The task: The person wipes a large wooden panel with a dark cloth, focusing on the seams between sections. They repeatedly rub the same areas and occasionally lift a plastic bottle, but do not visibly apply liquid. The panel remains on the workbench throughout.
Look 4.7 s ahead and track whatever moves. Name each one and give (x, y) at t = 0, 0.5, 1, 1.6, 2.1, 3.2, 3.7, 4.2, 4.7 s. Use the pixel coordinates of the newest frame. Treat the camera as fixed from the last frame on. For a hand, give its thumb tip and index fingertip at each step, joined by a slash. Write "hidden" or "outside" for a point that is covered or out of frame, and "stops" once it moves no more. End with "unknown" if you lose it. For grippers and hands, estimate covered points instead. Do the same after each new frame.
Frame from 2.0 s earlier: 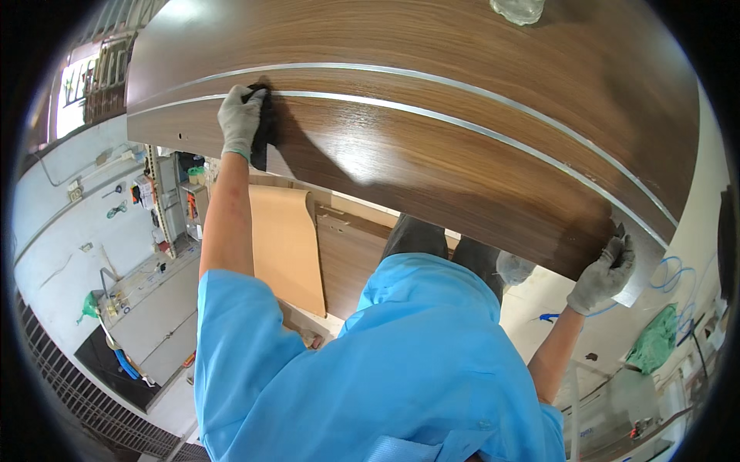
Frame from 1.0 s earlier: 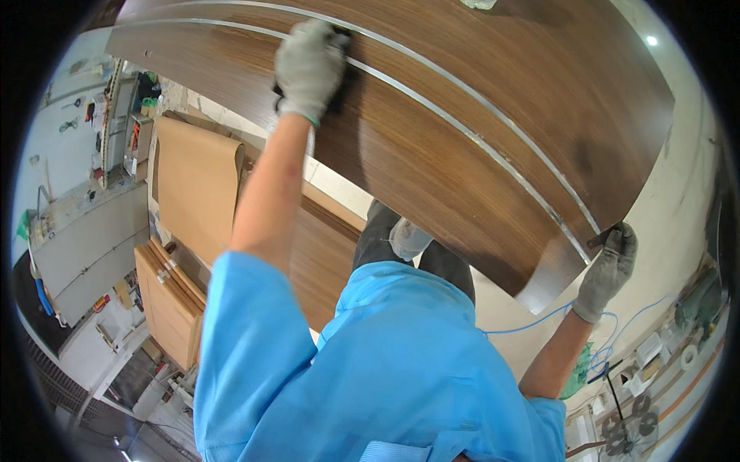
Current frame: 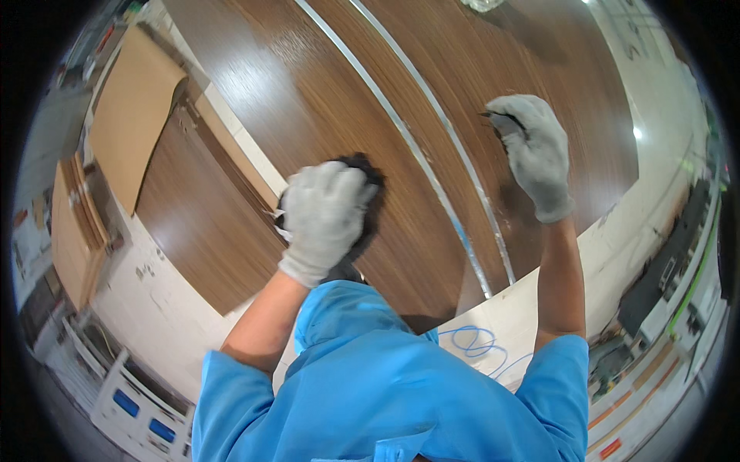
black cloth: (361, 202) (340, 177) (343, 172) stops
small dark scraper blade: (499, 120) (458, 109) (458, 109) (463, 115) (464, 112) (463, 110) (472, 127) (475, 133) (468, 113)
left hand: (368, 187)/(363, 179) (341, 171)/(329, 166) stops
right hand: (499, 119)/(492, 108) (464, 103)/(451, 97) (471, 100)/(448, 96) (474, 107)/(452, 103) (476, 106)/(453, 101) (474, 108)/(452, 102) (480, 122)/(462, 117) (481, 121)/(462, 119) (481, 114)/(460, 107)

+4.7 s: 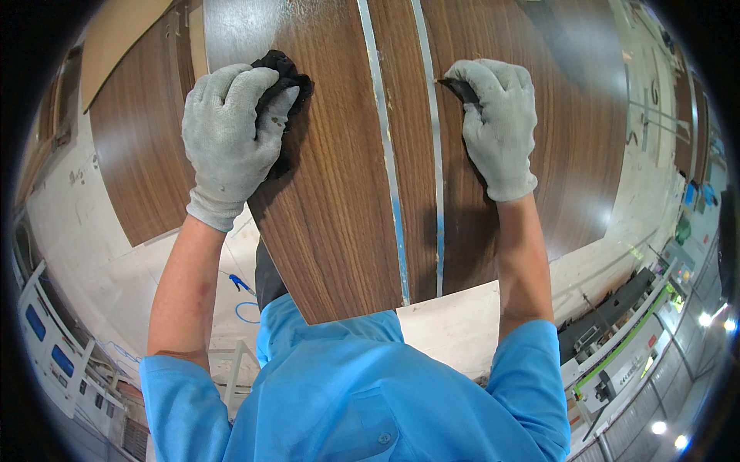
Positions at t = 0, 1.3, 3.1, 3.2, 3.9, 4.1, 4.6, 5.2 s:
black cloth: (286, 87) (272, 78) (271, 79) (271, 79) (266, 81) stops
small dark scraper blade: (457, 87) (453, 191) (452, 221) (452, 223) stops
left hand: (288, 94)/(274, 75) (267, 77)/(256, 61) (266, 73)/(252, 55) stops
right hand: (469, 95)/(451, 75) (463, 178)/(452, 176) (463, 219)/(451, 216) (462, 220)/(450, 218) (461, 223)/(450, 219) (462, 228)/(450, 226) (462, 225)/(450, 224) (455, 228)/(450, 225)

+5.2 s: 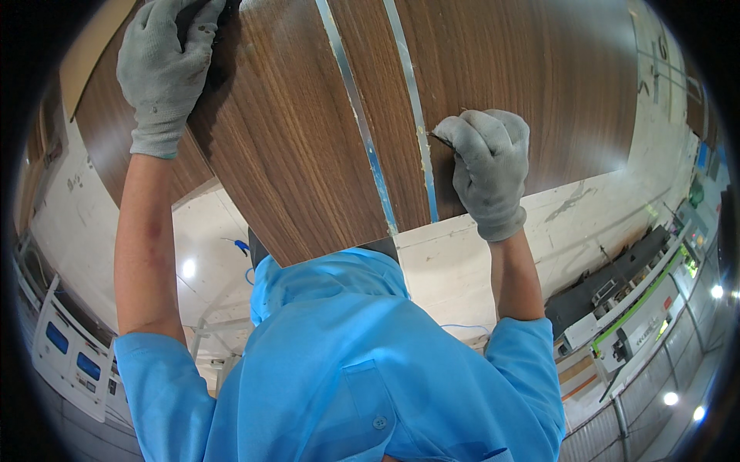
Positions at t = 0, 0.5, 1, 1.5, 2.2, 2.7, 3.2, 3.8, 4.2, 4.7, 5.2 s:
small dark scraper blade: (442, 140) (440, 150) (440, 124) (441, 160) (443, 170) (439, 146) (439, 147) (438, 155) (443, 168) (444, 181) (439, 160)
right hand: (450, 142)/(441, 135) (444, 156)/(442, 150) (460, 124)/(438, 118) (452, 158)/(439, 154) (441, 178)/(442, 167) (452, 150)/(439, 143) (449, 152)/(438, 147) (444, 162)/(438, 154) (440, 171)/(441, 165) (445, 180)/(442, 175) (443, 168)/(439, 162)

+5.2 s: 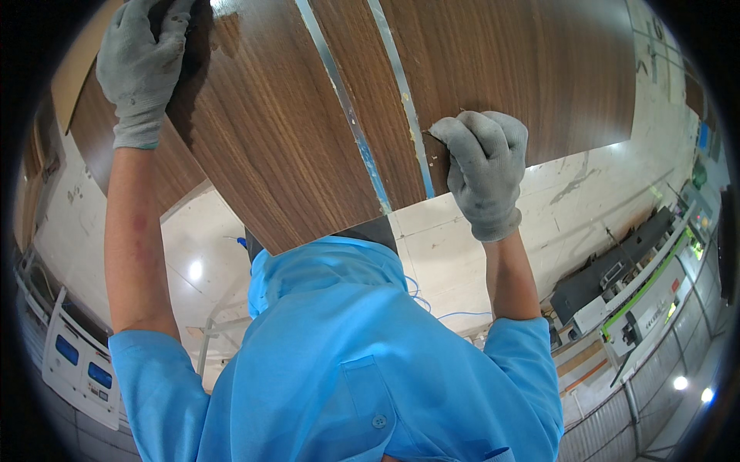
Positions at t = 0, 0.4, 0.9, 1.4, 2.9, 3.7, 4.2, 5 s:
black cloth: (176, 16) (175, 17) (216, 70) outside (312, 30) outside stops
small dark scraper blade: (432, 134) (437, 165) (506, 177) (519, 230) (527, 19) outside outside outside
left hand: (179, 7)/outside (181, 4)/outside (359, 33)/(347, 30) (388, 5)/outside (307, 16)/(297, 8) unknown
right hand: (437, 144)/(432, 135) (444, 168)/(438, 161) (503, 173)/(509, 170) (530, 223)/(532, 214) (527, 4)/outside outside outside outside

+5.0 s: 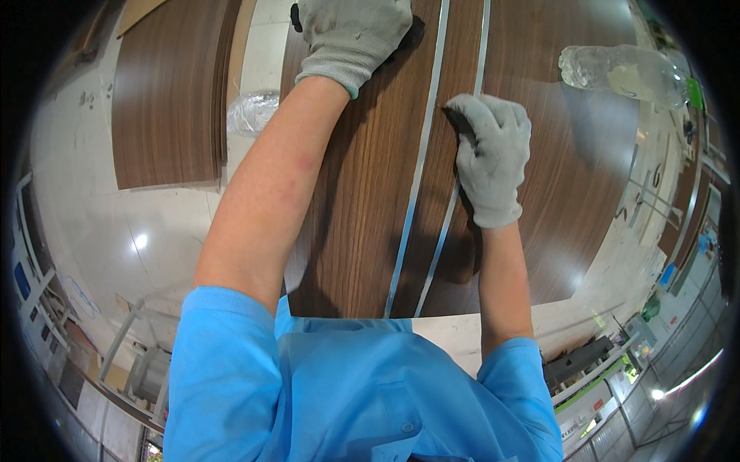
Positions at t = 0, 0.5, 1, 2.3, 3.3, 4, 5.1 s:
black cloth: (407, 30) (408, 31) (393, 35) (377, 248) (362, 247) stops
small dark scraper blade: (454, 117) (450, 122) (431, 177) (465, 205) (410, 107) (414, 81) (413, 93)
left hand: outside outside outside (401, 260)/(394, 206) (389, 108)/(404, 98) (386, 85)/(409, 78) (376, 98)/(408, 88)
right hand: (466, 129)/(451, 108) (465, 131)/(449, 110) (448, 185)/(434, 171) (459, 205)/(466, 189) (506, 103)/(513, 100) stops

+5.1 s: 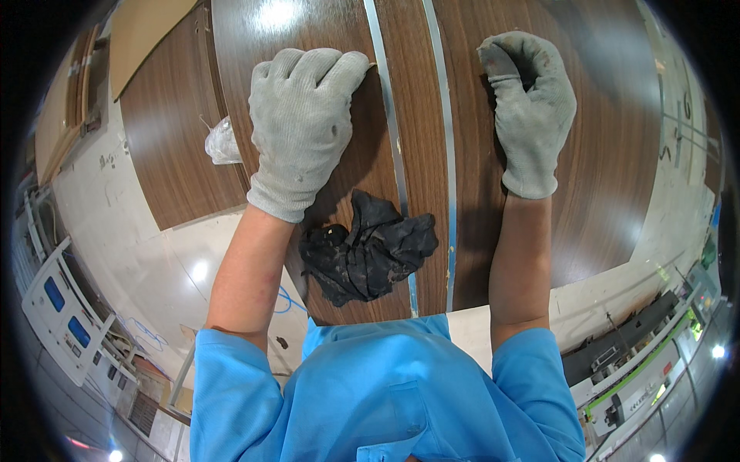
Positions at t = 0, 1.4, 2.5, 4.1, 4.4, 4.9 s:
small dark scraper blade: (371, 66) (375, 91) (378, 99) (370, 91) (372, 88) (376, 99)
left hand: (334, 86)/(361, 63) (341, 109)/(363, 88) (344, 115)/(371, 96) (336, 110)/(362, 88) (338, 105)/(365, 83) (340, 113)/(368, 96)

